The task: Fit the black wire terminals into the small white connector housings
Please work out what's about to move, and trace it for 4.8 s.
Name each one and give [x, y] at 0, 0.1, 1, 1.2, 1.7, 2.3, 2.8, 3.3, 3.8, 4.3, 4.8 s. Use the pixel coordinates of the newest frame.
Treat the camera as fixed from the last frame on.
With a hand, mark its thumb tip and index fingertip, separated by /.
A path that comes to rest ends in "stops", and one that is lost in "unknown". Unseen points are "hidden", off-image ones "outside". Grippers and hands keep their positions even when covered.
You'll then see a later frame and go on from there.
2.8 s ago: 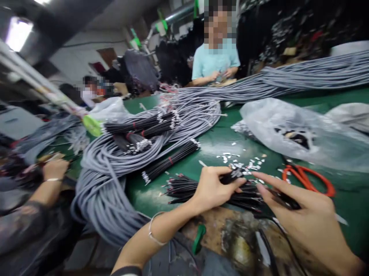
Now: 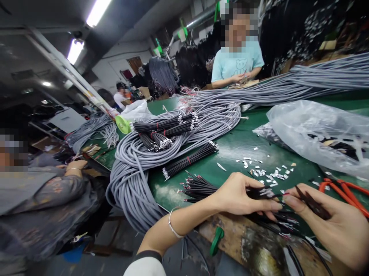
small bunch of black wires: [258, 192] [258, 193] [254, 178] [256, 183] [253, 184] [250, 173] [256, 184] [253, 185] [252, 187] [255, 185] [257, 187]
dark metal thread snips: hidden [311, 202] [330, 209] [326, 205] [300, 205] [278, 211] [312, 208] [317, 213] [319, 210] [319, 210] [330, 206]
left hand: [292, 212]/[279, 212] [290, 210]/[279, 207] [287, 192]/[268, 194] [280, 191]/[271, 195] [271, 190]/[269, 194] [272, 178]/[265, 181] [277, 185]/[269, 196] [273, 187]/[267, 199] [274, 190]/[267, 198] [280, 193]/[269, 193] [289, 194]/[275, 204]

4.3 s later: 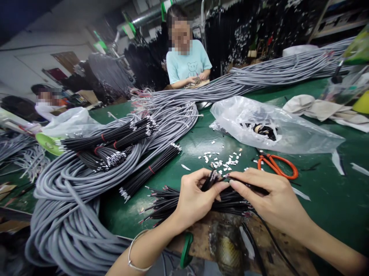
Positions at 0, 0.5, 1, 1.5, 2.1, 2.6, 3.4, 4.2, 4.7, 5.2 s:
small bunch of black wires: [210, 181] [209, 183] [212, 186] [212, 185] [212, 185] [216, 190] [211, 180] [206, 179] [211, 178] [205, 179]
dark metal thread snips: [254, 188] [257, 183] [249, 189] [253, 187] [250, 180] [247, 175] [252, 187] [235, 186] [235, 188] [249, 191]
left hand: [228, 182]/[221, 184] [231, 183]/[225, 194] [232, 185]/[229, 195] [231, 187]/[225, 191] [232, 188]/[230, 192] [237, 197]/[234, 199] [226, 184]/[225, 186] [223, 187]/[214, 185] [235, 185]/[217, 190] [224, 179]/[218, 183]
right hand: [234, 181]/[226, 176] [233, 183]/[229, 181] [239, 183]/[232, 184] [236, 184]/[229, 181] [233, 183]/[232, 190] [239, 193]/[242, 198] [241, 182]/[232, 178] [237, 187]/[227, 175] [241, 190]/[228, 176] [237, 188]/[225, 178]

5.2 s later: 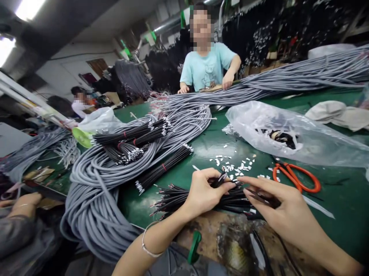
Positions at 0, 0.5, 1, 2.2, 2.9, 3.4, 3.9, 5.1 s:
dark metal thread snips: [263, 198] [267, 199] [265, 197] [264, 200] [266, 198] [252, 202] [264, 195] [263, 195]
left hand: [237, 183]/[230, 187] [237, 180]/[233, 189] [239, 185]/[234, 187] [245, 188]/[229, 205] [235, 185]/[231, 189] [233, 174]/[233, 179] [234, 180]/[233, 181] [237, 183]/[232, 185]
right hand: [250, 193]/[238, 182] [245, 191]/[234, 178] [247, 188]/[237, 179] [253, 194]/[239, 189] [253, 192]/[244, 188] [257, 200]/[246, 196] [253, 190]/[240, 172] [245, 186]/[236, 176]

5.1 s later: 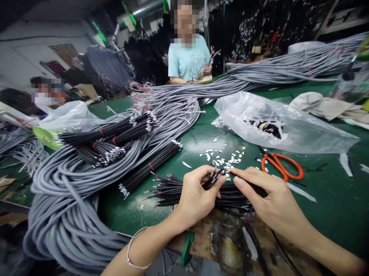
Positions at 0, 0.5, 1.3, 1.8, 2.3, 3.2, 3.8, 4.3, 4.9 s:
small bunch of black wires: [212, 180] [209, 175] [217, 186] [214, 181] [213, 182] [212, 184] [209, 182] [210, 183] [212, 186]
dark metal thread snips: [254, 188] [255, 191] [244, 197] [257, 188] [254, 185] [256, 189] [247, 184] [241, 182] [246, 192]
left hand: [228, 177]/[222, 180] [226, 172]/[222, 190] [233, 191]/[230, 193] [229, 180]/[231, 183] [227, 185]/[227, 184] [228, 182]/[227, 182] [220, 178]/[219, 188] [222, 178]/[221, 188] [225, 180]/[224, 188]
right hand: [235, 181]/[226, 170] [239, 182]/[230, 173] [246, 188]/[238, 189] [249, 179]/[236, 168] [240, 182]/[230, 174] [245, 181]/[236, 180] [240, 184]/[236, 167] [242, 184]/[240, 171] [244, 182]/[238, 174]

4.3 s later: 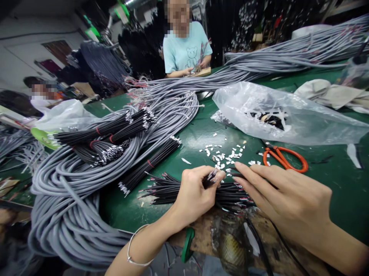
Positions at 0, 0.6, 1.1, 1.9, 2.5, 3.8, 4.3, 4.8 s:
small bunch of black wires: [209, 179] [212, 182] [216, 185] [215, 185] [217, 187] [195, 162] [212, 169] [212, 173]
dark metal thread snips: [242, 178] [247, 188] [237, 202] [240, 203] [239, 209] [241, 189] [258, 181] [256, 189]
left hand: [222, 174]/[221, 184] [225, 176]/[224, 184] [229, 186]/[231, 191] [229, 185]/[231, 191] [223, 188]/[230, 195] [213, 157]/[224, 162] [227, 169]/[222, 178] [224, 170]/[222, 178]
right hand: [243, 180]/[240, 166] [245, 178]/[239, 169] [248, 187]/[238, 187] [255, 186]/[239, 187] [250, 191]/[237, 191] [251, 184]/[238, 182] [252, 174]/[235, 164] [242, 181]/[230, 171]

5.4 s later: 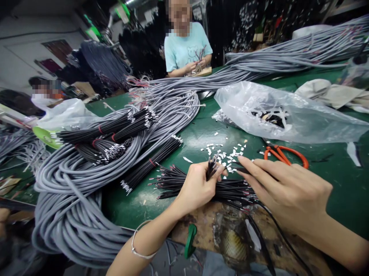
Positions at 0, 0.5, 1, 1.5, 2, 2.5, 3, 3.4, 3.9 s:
small bunch of black wires: [212, 169] [212, 169] [211, 169] [216, 173] [219, 179] [220, 186] [216, 172] [214, 167] [214, 168]
dark metal thread snips: [245, 172] [243, 173] [242, 180] [241, 191] [239, 192] [241, 187] [253, 180] [262, 175] [261, 181]
left hand: [225, 166]/[226, 177] [225, 166]/[225, 179] [226, 166]/[225, 179] [226, 174]/[227, 184] [232, 184]/[227, 190] [231, 191]/[232, 200] [234, 176]/[233, 179] [231, 166]/[231, 176] [231, 167]/[221, 179]
right hand: [247, 175]/[243, 158] [246, 175]/[239, 162] [244, 174]/[238, 165] [249, 178]/[238, 176] [246, 178]/[239, 179] [250, 176]/[241, 178] [247, 179]/[234, 173] [250, 173]/[236, 165] [245, 175]/[234, 163]

